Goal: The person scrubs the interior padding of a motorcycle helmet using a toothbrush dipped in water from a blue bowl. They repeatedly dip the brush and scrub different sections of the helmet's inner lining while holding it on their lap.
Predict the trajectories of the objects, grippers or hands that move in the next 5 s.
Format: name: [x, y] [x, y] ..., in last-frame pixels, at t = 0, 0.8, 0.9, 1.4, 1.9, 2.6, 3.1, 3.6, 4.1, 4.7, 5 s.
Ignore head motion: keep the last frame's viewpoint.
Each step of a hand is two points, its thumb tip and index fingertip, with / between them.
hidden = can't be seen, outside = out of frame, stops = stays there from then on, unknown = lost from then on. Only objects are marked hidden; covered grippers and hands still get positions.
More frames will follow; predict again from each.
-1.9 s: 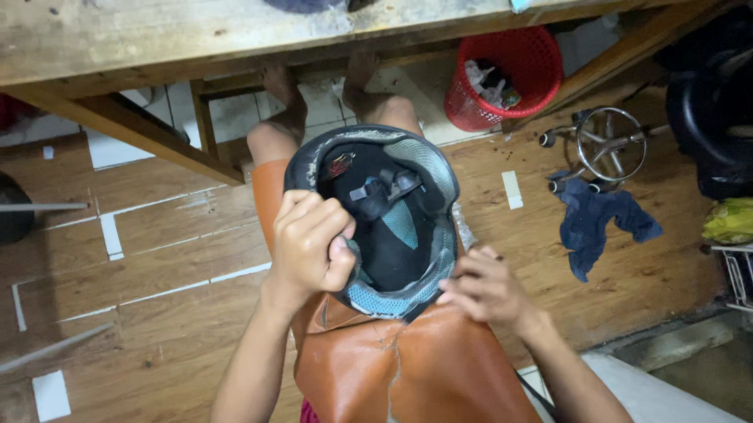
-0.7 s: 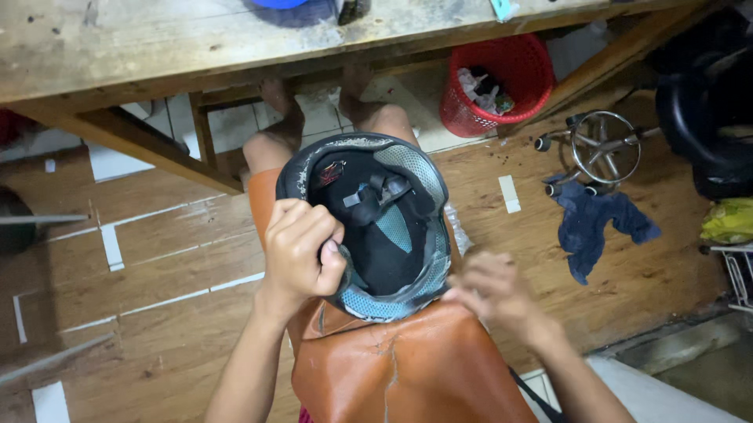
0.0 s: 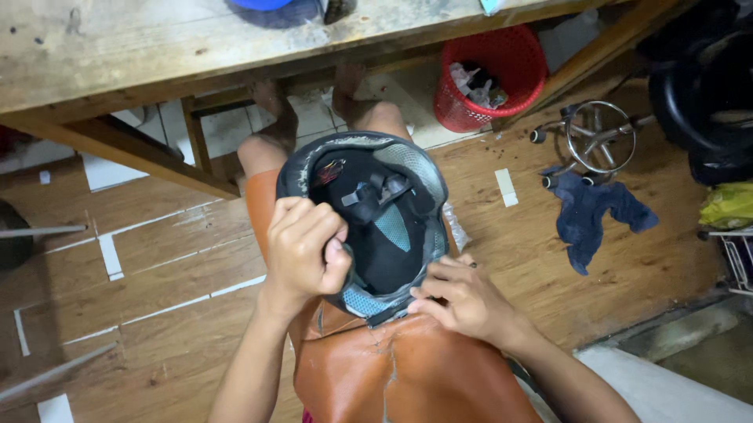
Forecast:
black motorcycle helmet with blue mesh padding: [364, 224] [360, 222] [362, 224] [362, 224] [361, 222] [350, 223] [313, 209] [260, 262] [250, 274] [252, 296] [257, 295]
black toothbrush: [424, 294] [443, 290] [403, 286] [439, 303] [402, 289] [467, 308] [486, 192] outside outside [406, 234] [409, 255]
left hand: [342, 237]/[336, 245] [330, 238]/[330, 242] [335, 242]/[332, 245] [332, 244]/[330, 244] [325, 241]/[324, 246] [314, 246]/[315, 252] [261, 261]/[276, 273] [227, 317]/[239, 318] [236, 329]/[240, 322] [279, 351]/[267, 363] [265, 357]/[264, 357]
right hand: [406, 305]/[425, 301] [434, 296]/[438, 294] [393, 291]/[397, 288] [427, 314]/[436, 318] [395, 295]/[395, 292] [456, 312]/[464, 316] [466, 204]/[467, 188] outside outside [395, 213]/[412, 225] [394, 237]/[411, 247]

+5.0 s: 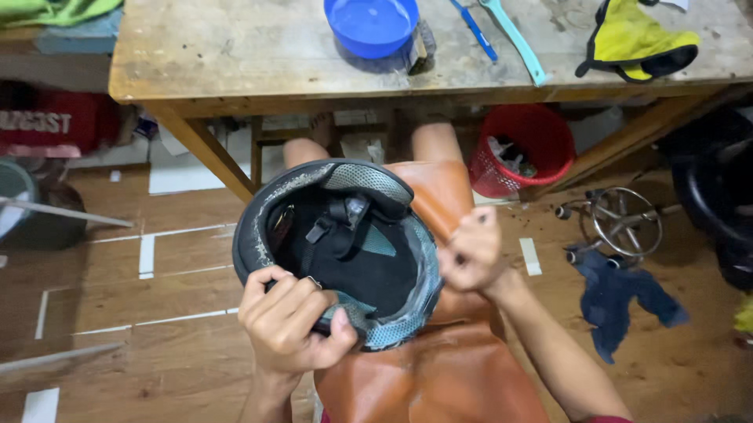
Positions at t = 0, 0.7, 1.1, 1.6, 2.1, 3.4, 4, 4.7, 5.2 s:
black motorcycle helmet with blue mesh padding: [339, 254] [404, 247] [407, 247] [394, 255] [381, 255] stops
black toothbrush: [454, 266] [517, 251] [516, 266] [490, 288] [491, 270] [486, 240] [475, 263] [478, 226] [469, 291]
left hand: [339, 304]/[330, 312] [370, 285]/[368, 294] [371, 279]/[367, 292] [354, 274]/[350, 291] [350, 276]/[340, 285] [340, 280]/[334, 288] [347, 279]/[339, 288] [344, 271]/[343, 282] [342, 271]/[339, 283]
right hand: [443, 246]/[456, 260] [513, 227]/[526, 247] [518, 242]/[525, 261] [480, 267]/[500, 290] [479, 249]/[498, 269] [473, 228]/[491, 239] [462, 244]/[479, 259] [470, 212]/[482, 222] [454, 278]/[474, 286]

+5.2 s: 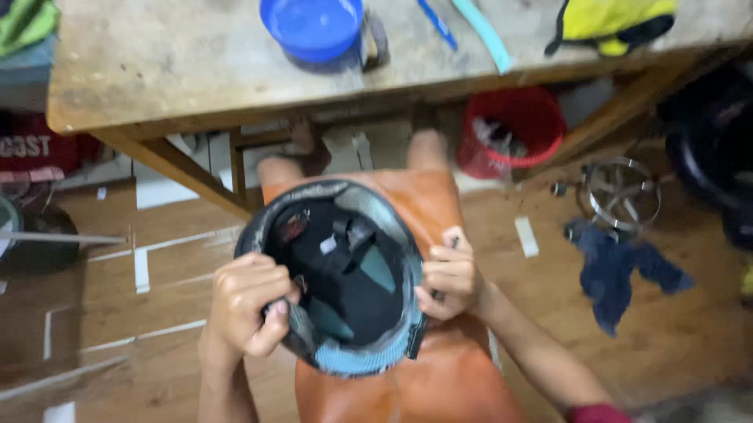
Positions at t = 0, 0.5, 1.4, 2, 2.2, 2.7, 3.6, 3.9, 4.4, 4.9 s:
black motorcycle helmet with blue mesh padding: [332, 276] [342, 283] [321, 266] [345, 282] [357, 273] [363, 262] [360, 259] [373, 265] stops
black toothbrush: [433, 298] [445, 237] [446, 230] [411, 210] [406, 200] [399, 185] outside outside [410, 189] [413, 186]
left hand: [284, 299]/[290, 307] [283, 308]/[290, 314] [319, 325]/[305, 316] [418, 392]/[407, 320] [370, 394]/[373, 354] [330, 340]/[334, 315] [334, 319]/[327, 281] [332, 313]/[331, 293] [345, 304]/[352, 280] [343, 302]/[350, 280]
right hand: [416, 287]/[439, 292] [435, 223]/[447, 236] [441, 233]/[431, 219] [402, 227]/[395, 195] [401, 212]/[389, 175] [400, 198]/[367, 167] [366, 3]/outside outside [382, 196]/[384, 194] [423, 180]/[395, 178]

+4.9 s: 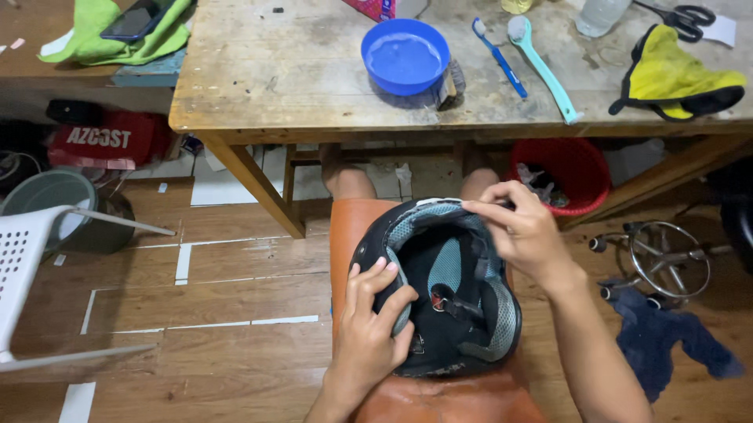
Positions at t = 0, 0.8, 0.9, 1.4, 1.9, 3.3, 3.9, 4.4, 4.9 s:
black motorcycle helmet with blue mesh padding: [434, 287] [437, 287] [438, 287] [442, 289] [456, 294] [444, 293] [453, 296] [451, 294] [445, 291]
black toothbrush: [480, 215] [473, 180] [458, 192] [428, 200] [451, 198] [466, 200] [448, 213] [458, 189] [503, 196]
left hand: [401, 317]/[414, 295] [396, 315]/[410, 299] [397, 316]/[409, 300] [402, 317]/[415, 303] [422, 327]/[433, 315] [413, 339]/[425, 327] [426, 332]/[440, 322] [427, 330]/[441, 324] [418, 329]/[428, 317]
right hand: [489, 211]/[465, 206] [495, 163]/[514, 150] [462, 176]/[479, 163] [427, 183]/[441, 171] [452, 188]/[471, 173] [467, 187]/[497, 177] [448, 209]/[463, 199] [460, 178]/[484, 164] [523, 177]/[551, 175]

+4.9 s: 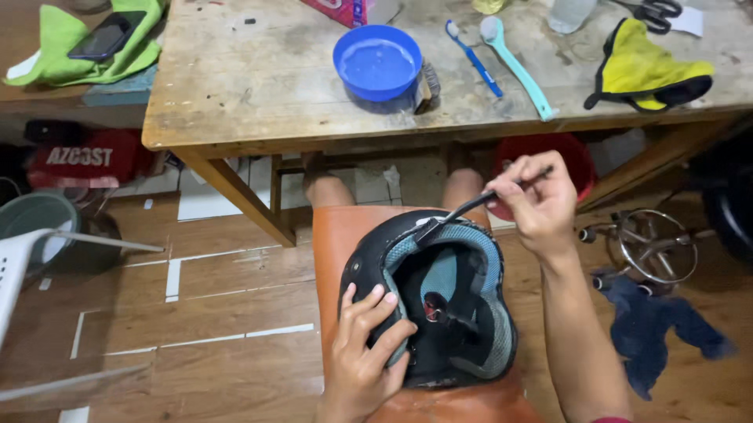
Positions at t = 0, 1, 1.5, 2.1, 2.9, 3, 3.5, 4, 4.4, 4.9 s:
black motorcycle helmet with blue mesh padding: [428, 298] [428, 301] [426, 299] [412, 296] [420, 301] [421, 302] [421, 300] [422, 302] [425, 299] [427, 297]
black toothbrush: [482, 200] [517, 218] [471, 206] [419, 48] [426, 204] [406, 231] [415, 208] [411, 223] [410, 223] [413, 204]
left hand: [403, 338]/[412, 326] [405, 348]/[416, 337] [397, 338]/[406, 327] [382, 332]/[382, 323] [389, 333]/[397, 331] [399, 335]/[403, 329] [400, 332]/[406, 328] [397, 328]/[406, 322] stops
right hand: [500, 180]/[527, 177] [538, 201]/[574, 206] [478, 193]/[509, 193] [429, 22]/[436, 25] [435, 189]/[462, 173] [411, 221]/[429, 205] [421, 191]/[441, 174] [415, 215]/[432, 203] [415, 216]/[439, 204] [416, 195]/[431, 180]

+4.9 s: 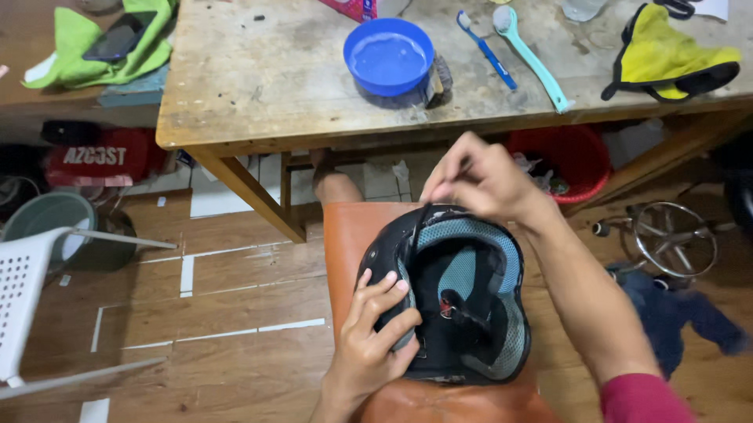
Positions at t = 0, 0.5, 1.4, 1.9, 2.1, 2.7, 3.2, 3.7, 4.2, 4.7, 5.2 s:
black motorcycle helmet with blue mesh padding: [442, 294] [433, 297] [427, 292] [428, 287] [433, 289] [434, 292] [436, 286] [437, 289] [434, 282] [372, 316] [347, 341]
black toothbrush: [431, 200] [497, 133] [443, 48] [504, 204] [459, 218] [460, 197] [452, 196] [428, 202] [497, 176] [569, 151] [431, 45]
left hand: [415, 324]/[418, 317] [398, 326]/[399, 318] [385, 320]/[385, 313] [395, 315]/[396, 308] [399, 318]/[402, 308] [401, 322]/[404, 310] [396, 305]/[402, 292] [397, 309]/[401, 294] [384, 291]/[371, 249] [352, 272]/[356, 229] [369, 294]/[369, 261]
right hand: [434, 191]/[450, 176] [528, 109]/[558, 102] [450, 30]/[463, 19] [516, 199]/[562, 191] [457, 219]/[489, 211] [469, 188]/[500, 175] [454, 190]/[483, 175] [432, 198]/[457, 186] [501, 168]/[536, 154] [591, 138]/[625, 144] [433, 28]/[441, 28]

